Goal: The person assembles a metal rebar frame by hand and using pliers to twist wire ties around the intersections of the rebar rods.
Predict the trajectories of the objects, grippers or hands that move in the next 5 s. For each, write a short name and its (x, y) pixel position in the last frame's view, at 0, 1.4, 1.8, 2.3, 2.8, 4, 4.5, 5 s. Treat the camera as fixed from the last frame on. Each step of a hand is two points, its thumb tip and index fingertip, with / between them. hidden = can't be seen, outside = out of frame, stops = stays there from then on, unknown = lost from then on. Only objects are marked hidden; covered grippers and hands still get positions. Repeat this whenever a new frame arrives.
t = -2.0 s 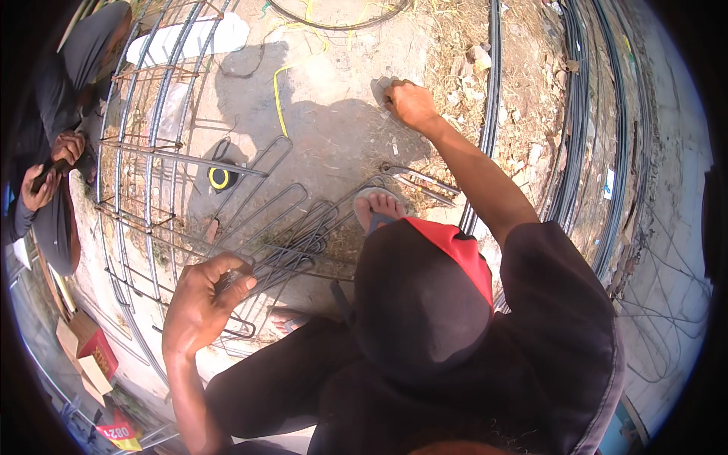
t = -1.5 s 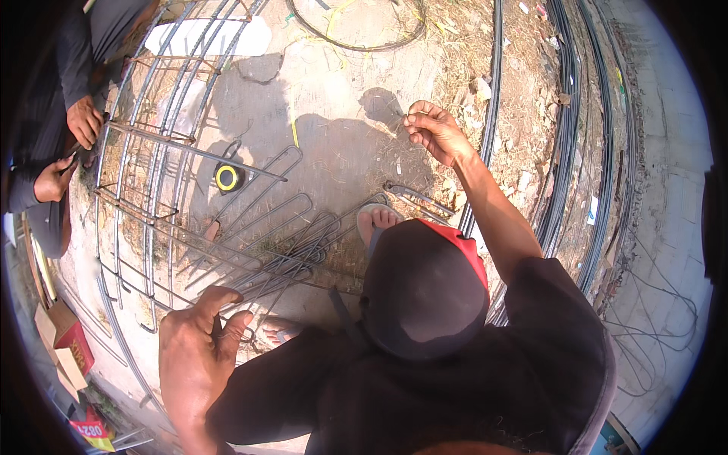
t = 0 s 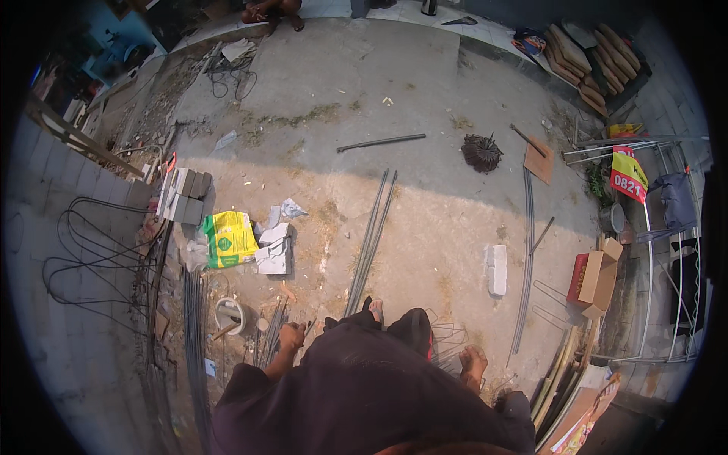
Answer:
short piece of tie wire: hidden (239, 101) (321, 35) hidden hidden (268, 77) (256, 134) (255, 179)
left hand: (304, 324)/(301, 332) (243, 97)/(249, 106) (317, 34)/(316, 38) (312, 29)/(310, 31) (312, 33)/(310, 37) (261, 77)/(262, 80) (259, 123)/(260, 128) (257, 180)/(262, 178)
right hand: (470, 347)/(472, 346) (395, 87)/(397, 89) (337, 33)/(339, 34) (322, 24)/(323, 24) (332, 60)/(333, 63) (263, 74)/(271, 78) (250, 140)/(252, 141) (245, 180)/(251, 177)

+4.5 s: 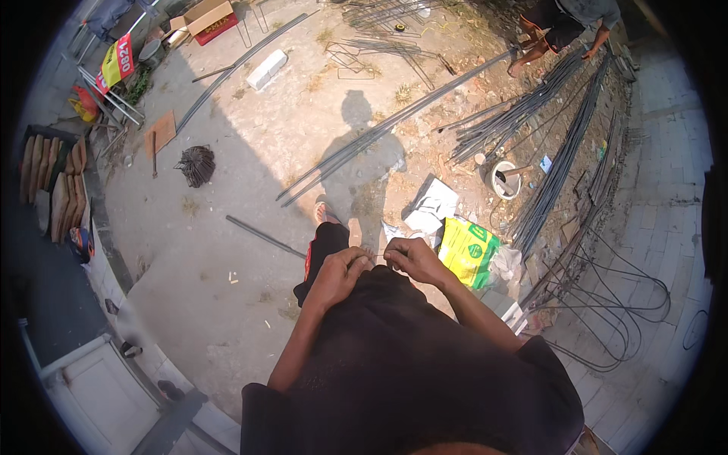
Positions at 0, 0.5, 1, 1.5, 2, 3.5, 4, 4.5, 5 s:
short piece of tie wire: (379, 256) (412, 181) (466, 64) (475, 23) outside outside outside outside outside
left hand: (367, 260)/(369, 259) (412, 171)/(404, 177) (461, 58)/(456, 66) (468, 14)/(464, 20) outside outside outside outside outside
right hand: (389, 256)/(388, 259) (424, 189)/(416, 193) (473, 63)/(472, 68) (485, 28)/(480, 30) (470, 2)/(464, 2) outside outside outside outside

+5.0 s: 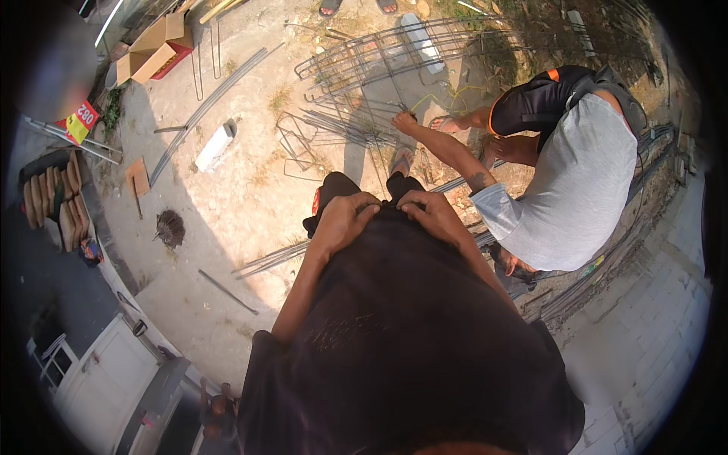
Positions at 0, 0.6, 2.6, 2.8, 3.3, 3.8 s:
short piece of tie wire: (389, 205) (374, 190) (385, 100) (369, 83) (368, 80) (362, 77)
left hand: (378, 209)/(378, 205) (361, 193)/(362, 190) (367, 93)/(362, 94) (356, 79)/(350, 82) (361, 79)/(358, 79) (367, 81)/(363, 78)
right hand: (407, 207)/(404, 207) (390, 200)/(387, 199) (388, 90)/(391, 93) (376, 85)/(377, 87) (375, 82)/(377, 82) (364, 78)/(361, 73)

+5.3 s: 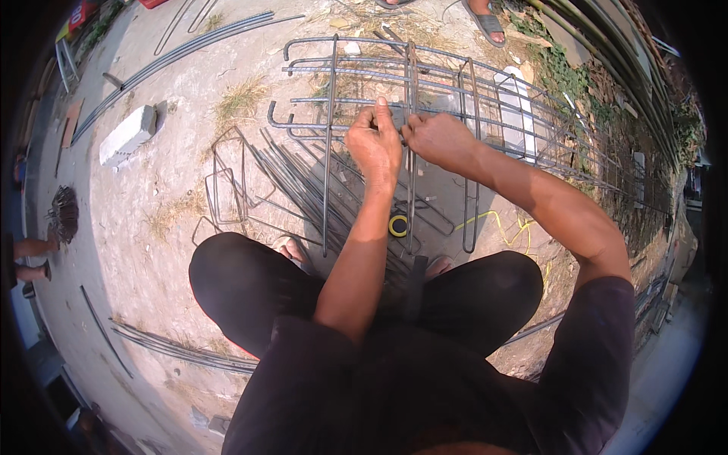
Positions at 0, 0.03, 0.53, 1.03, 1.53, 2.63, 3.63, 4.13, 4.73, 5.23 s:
short piece of tie wire: (402, 127) (405, 126) (411, 132) (405, 132) (414, 141) (414, 141) (414, 141) (414, 141) (414, 141) (425, 140)
pliers with orange-banded black handles: hidden hidden hidden hidden hidden hidden hidden (608, 299) (654, 148) (470, 142)
left hand: (381, 100)/(385, 114) (387, 112)/(390, 127) (413, 142)/(412, 140) (411, 141)/(410, 135) (394, 134)/(396, 138) (392, 133)/(394, 132) (402, 139)/(402, 138) (416, 141)/(416, 138) (428, 142)/(427, 136) (429, 142)/(428, 138)
right hand: (424, 141)/(420, 136) (423, 141)/(419, 135) (430, 117)/(418, 106) (418, 132)/(418, 130) (565, 253)/(560, 252) (439, 228)/(444, 223) (451, 339)/(443, 334) (593, 315)/(593, 298) (678, 141)/(658, 156) (507, 149)/(495, 142)

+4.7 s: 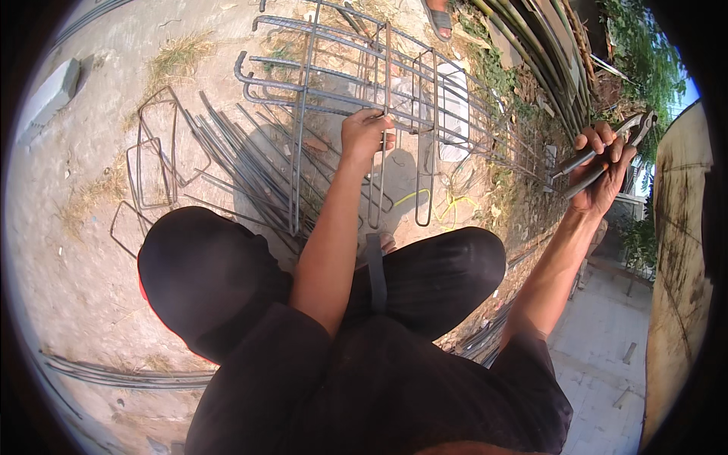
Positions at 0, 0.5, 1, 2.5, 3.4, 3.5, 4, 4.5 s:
pliers with orange-banded black handles: (606, 154) (429, 124) (424, 113) (424, 116) (426, 127) (422, 115) (427, 125) (457, 126)
left hand: (390, 120)/(384, 114) (392, 120)/(385, 116) (392, 120)/(385, 117) (390, 122)/(382, 118) (390, 121)/(383, 117) (389, 121)/(382, 117) (385, 119)/(377, 116) (377, 120)/(367, 116)
right hand: (626, 152)/(609, 159) (468, 135)/(454, 127) (456, 118)/(452, 107) (446, 125)/(456, 116) (437, 148)/(453, 145) (449, 134)/(456, 118) (428, 134)/(447, 141) (452, 129)/(441, 126)

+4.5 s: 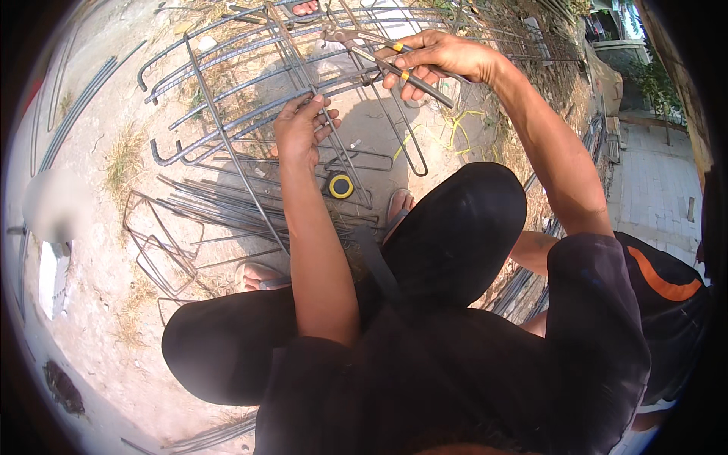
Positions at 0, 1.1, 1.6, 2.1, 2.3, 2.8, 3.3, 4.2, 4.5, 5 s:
pliers with orange-banded black handles: (392, 61) (439, 198) stops
long strand of tie wire: hidden (438, 90) (450, 96) (469, 158) (521, 240) (546, 104) hidden hidden hidden hidden
left hand: (318, 97)/(309, 97) (451, 76)/(419, 77) (436, 48)/(438, 67) (435, 22)/(437, 32) (465, 36)/(445, 23) (550, 87)/(534, 108) (503, 38)/(480, 24) (542, 49)/(531, 52) (573, 33)/(549, 35) (552, 26)/(540, 33)
right hand: (393, 65)/(385, 65) (446, 93)/(445, 91) (462, 109)/(461, 106) (513, 284)/(510, 285) (526, 245)/(523, 248) (559, 121)/(547, 114) (594, 194)/(591, 180) (557, 53)/(549, 43) (530, 18)/outside unknown

